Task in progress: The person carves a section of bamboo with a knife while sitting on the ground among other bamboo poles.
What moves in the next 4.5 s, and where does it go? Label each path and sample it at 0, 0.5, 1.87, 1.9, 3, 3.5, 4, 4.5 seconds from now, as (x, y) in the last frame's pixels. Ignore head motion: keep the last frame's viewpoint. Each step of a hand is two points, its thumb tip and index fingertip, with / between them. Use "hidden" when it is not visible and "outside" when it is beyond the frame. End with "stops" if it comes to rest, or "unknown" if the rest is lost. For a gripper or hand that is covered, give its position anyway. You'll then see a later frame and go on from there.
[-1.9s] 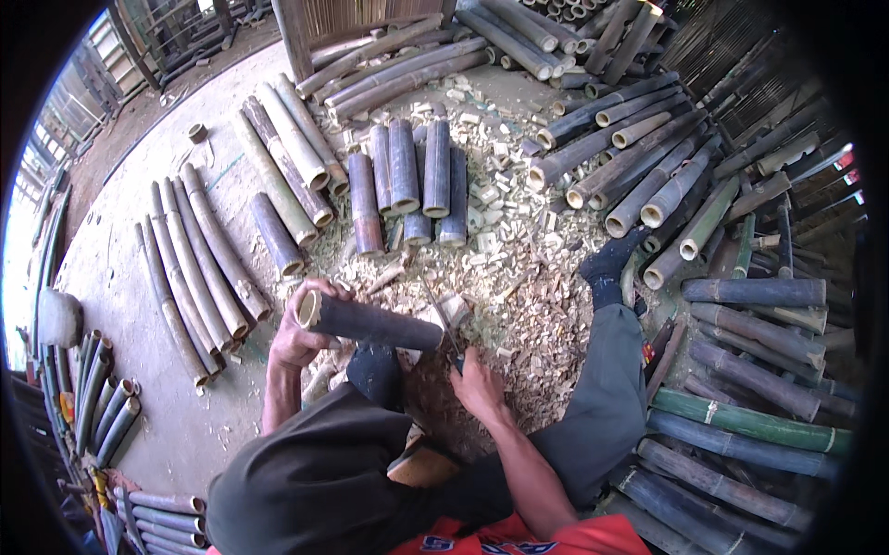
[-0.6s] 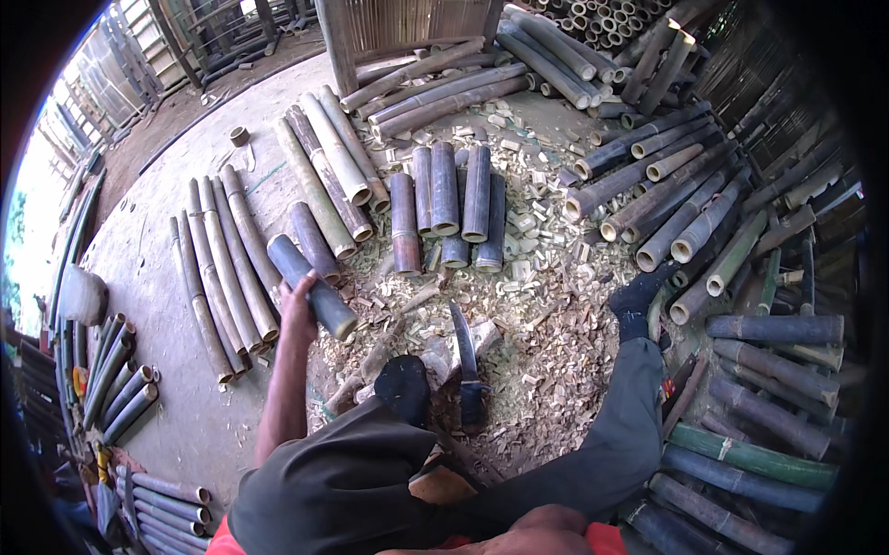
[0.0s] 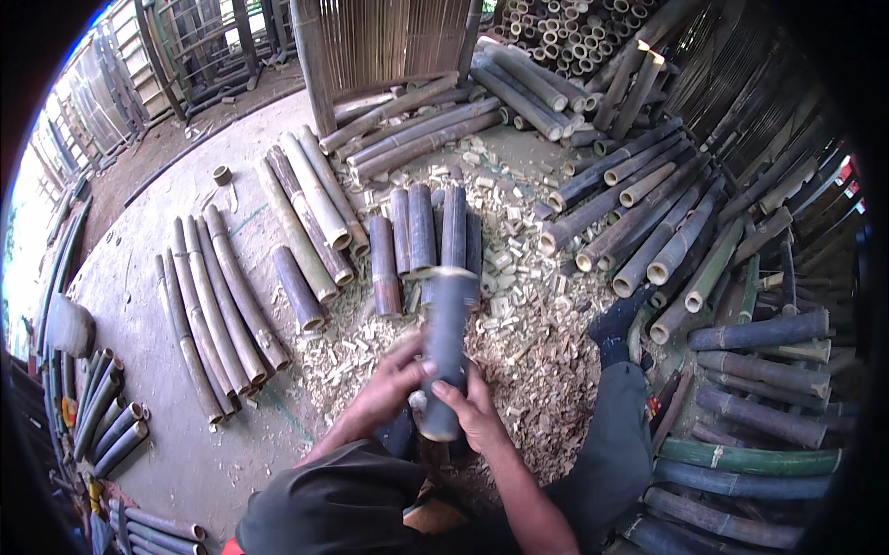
large knife with dark handle: (456, 397) (456, 397) (456, 397) (456, 397) (484, 388) (515, 378) (507, 373) (467, 381)
short dark gray bamboo section: (444, 354) (488, 175) (450, 154) stops
short purple bamboo section: (297, 289) (297, 289) (523, 317) (508, 315) (499, 256) stops
dark blue-brown bamboo section: (453, 229) (453, 229) (453, 229) (453, 229) (453, 229) (465, 227) (416, 329) (391, 372)
left hand: (430, 363)/(429, 337) (306, 310)/(295, 300) (422, 408)/(416, 394) (422, 409)/(416, 393) (392, 294)/(381, 271) (476, 268)/(454, 242) (408, 304)/(404, 302) (370, 346)/(361, 345)
right hand: (437, 386)/(446, 357) (488, 168)/(496, 188) (502, 309)/(510, 310) (502, 307)/(518, 307) (473, 430)/(493, 416) (495, 409)/(509, 409) (489, 413)/(500, 403) (470, 422)/(489, 400)

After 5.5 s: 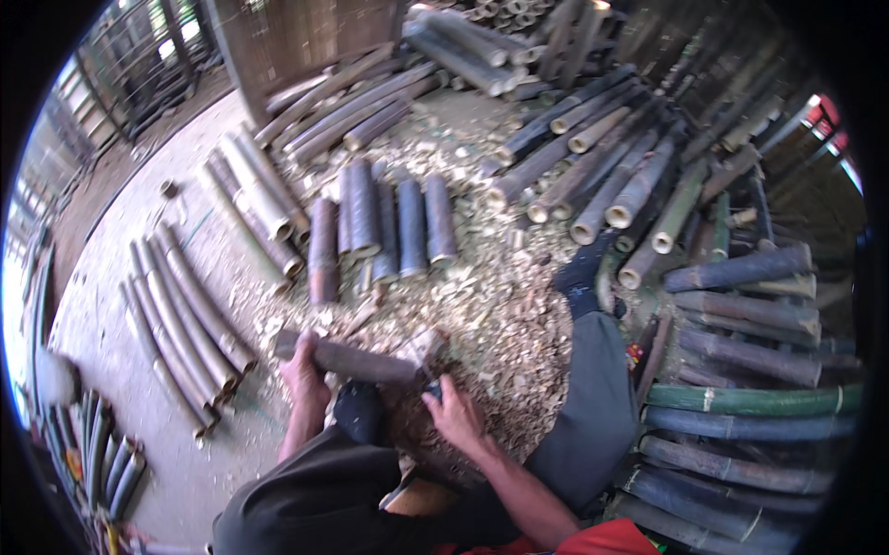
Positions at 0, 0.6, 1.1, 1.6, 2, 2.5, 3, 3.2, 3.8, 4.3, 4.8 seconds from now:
large knife with dark handle: (425, 375) (402, 345) (415, 359) (405, 352) (416, 355) (393, 344) (400, 337) (414, 359) (401, 338) (417, 369) (414, 357)
dark blue-brown bamboo section: (350, 361) (328, 357) (335, 353) (330, 353) (328, 352) (322, 354) (321, 355) (328, 357) (321, 358) (323, 356) (328, 356)
left hand: (307, 333)/(303, 334) (313, 338)/(312, 332) (324, 330)/(321, 324) (329, 331)/(325, 324) (332, 331)/(325, 321) (323, 329)/(318, 329) (326, 334)/(320, 332) (329, 334)/(323, 323) (316, 332)/(313, 328) (322, 339)/(312, 320) (319, 341)/(319, 326)
right hand: (426, 396)/(442, 387) (420, 392)/(438, 377) (425, 392)/(440, 380) (424, 388)/(442, 381) (432, 382)/(449, 375) (417, 391)/(435, 381) (418, 386)/(435, 369) (433, 391)/(448, 383) (420, 385)/(437, 373) (426, 387)/(442, 379) (434, 385)/(450, 377)

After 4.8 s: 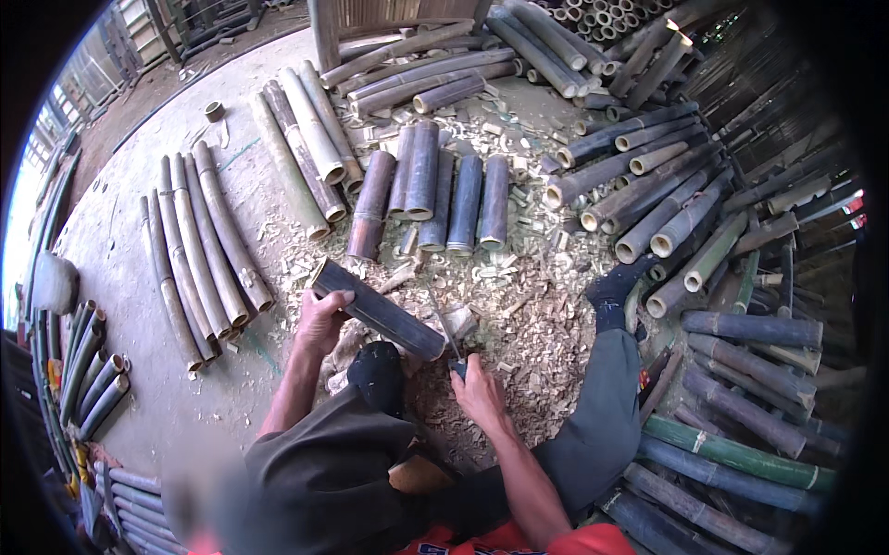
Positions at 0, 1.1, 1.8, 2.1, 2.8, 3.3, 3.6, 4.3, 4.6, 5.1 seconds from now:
large knife with dark handle: (447, 330) (455, 320) (436, 310) (454, 322) (442, 339) (442, 332) (448, 335) (442, 309) (437, 317) (447, 299)
left hand: (348, 294)/(349, 279) (347, 277)/(340, 275) (343, 302)/(341, 284) (342, 289)/(342, 283) (346, 294)/(344, 281) (358, 282)/(324, 268) stops

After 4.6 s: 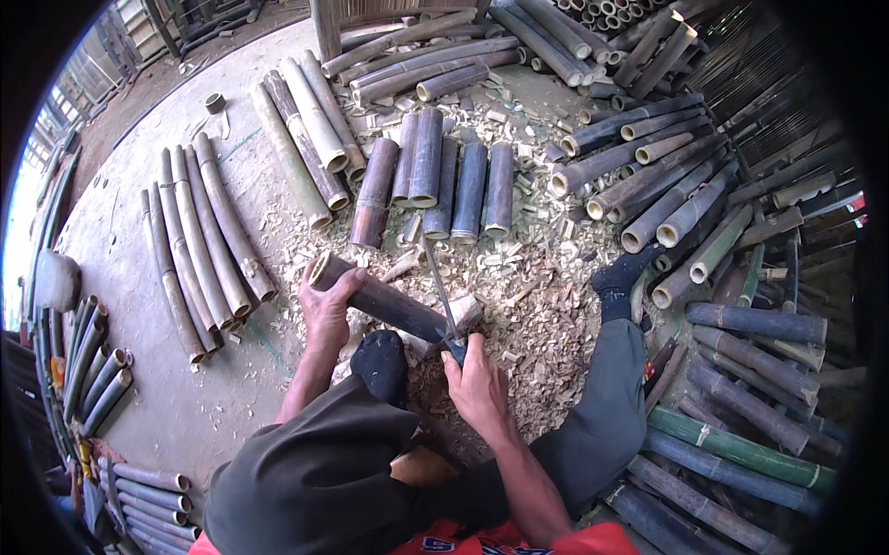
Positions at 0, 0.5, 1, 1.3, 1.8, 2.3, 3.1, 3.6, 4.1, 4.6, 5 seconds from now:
large knife with dark handle: (444, 305) (456, 287) (468, 311) (453, 286) (473, 304) (455, 330) (467, 342) (464, 318) (450, 324) (446, 316) (448, 313)
dark blue-brown bamboo section: (381, 298) (378, 299) (385, 305) (377, 305) (379, 303) (382, 308) (369, 268) (381, 292) (380, 304) (385, 300) (387, 300)
left hand: (361, 272)/(328, 254) (358, 278)/(325, 256) (357, 300)/(348, 269) (349, 284)/(335, 266) (356, 292)/(333, 261) (357, 314)/(343, 271) (374, 287)/(373, 248) (361, 274)/(354, 268) (348, 267)/(337, 270) (359, 264)/(347, 265) (364, 269)/(354, 263)
right hand: (448, 353)/(468, 351) (450, 348)/(470, 342) (458, 357)/(475, 347) (449, 349)/(470, 342) (454, 354)/(474, 345) (453, 359)/(471, 354) (471, 373)/(478, 367) (462, 364)/(479, 350) (446, 357)/(461, 346) (453, 352)/(470, 346) (456, 352)/(474, 348)

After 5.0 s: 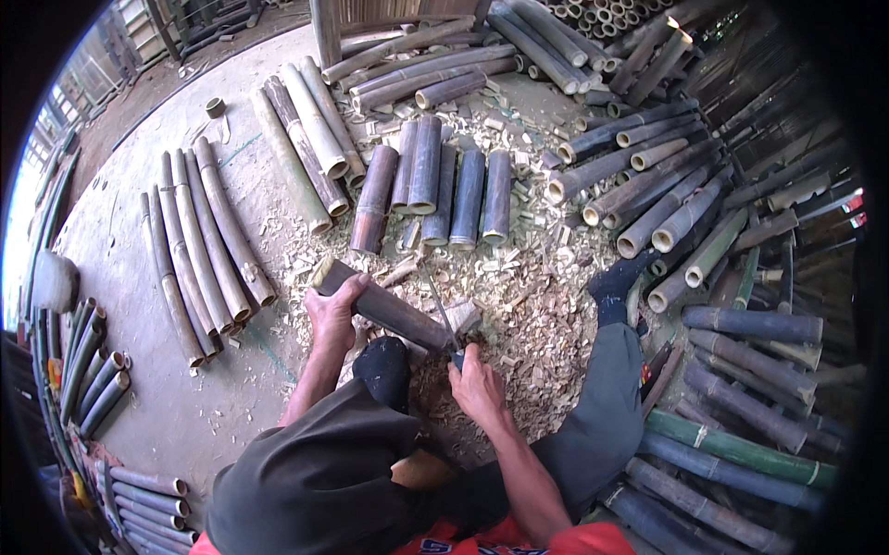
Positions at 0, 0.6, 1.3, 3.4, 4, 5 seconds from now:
large knife with dark handle: (443, 318) (450, 298) (447, 314) (452, 323) (444, 310) (469, 313)
left hand: (360, 276)/(350, 269) (355, 294)/(350, 279) stops
right hand: (452, 356)/(470, 352) (449, 359)/(468, 349) (453, 351)/(471, 346) (456, 374)/(474, 365) (451, 365)/(469, 355) (452, 361)/(471, 352)

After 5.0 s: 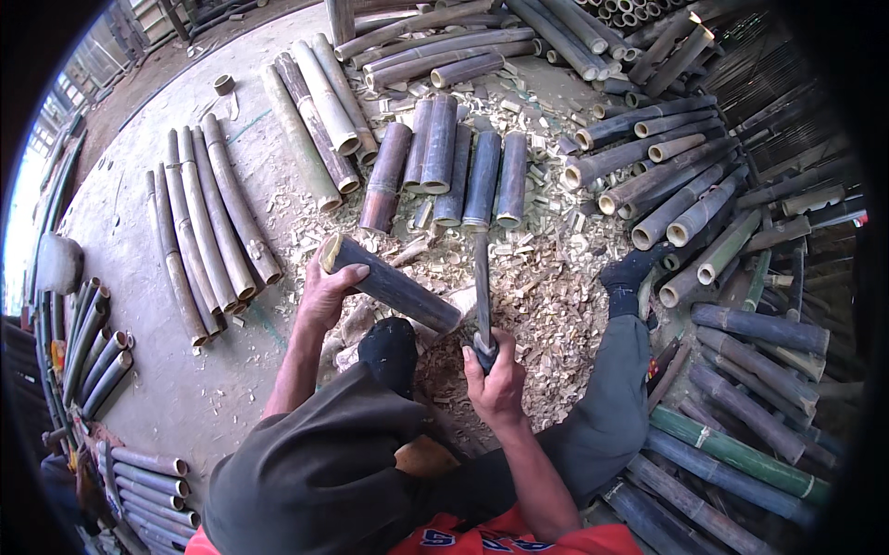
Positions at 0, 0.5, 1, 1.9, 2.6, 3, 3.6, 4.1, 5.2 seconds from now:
large knife with dark handle: (483, 298) (466, 321) (460, 303) (467, 301) (471, 309) (485, 295) (456, 297) (472, 287) (459, 309)
left hand: (364, 268)/(356, 244) (370, 258)/(353, 245) (376, 255)/(356, 239) (366, 264)/(353, 244) (378, 264)/(355, 239) (378, 272)/(359, 247) (373, 274)/(348, 240) (371, 283)/(345, 247) (365, 318)/(364, 261)

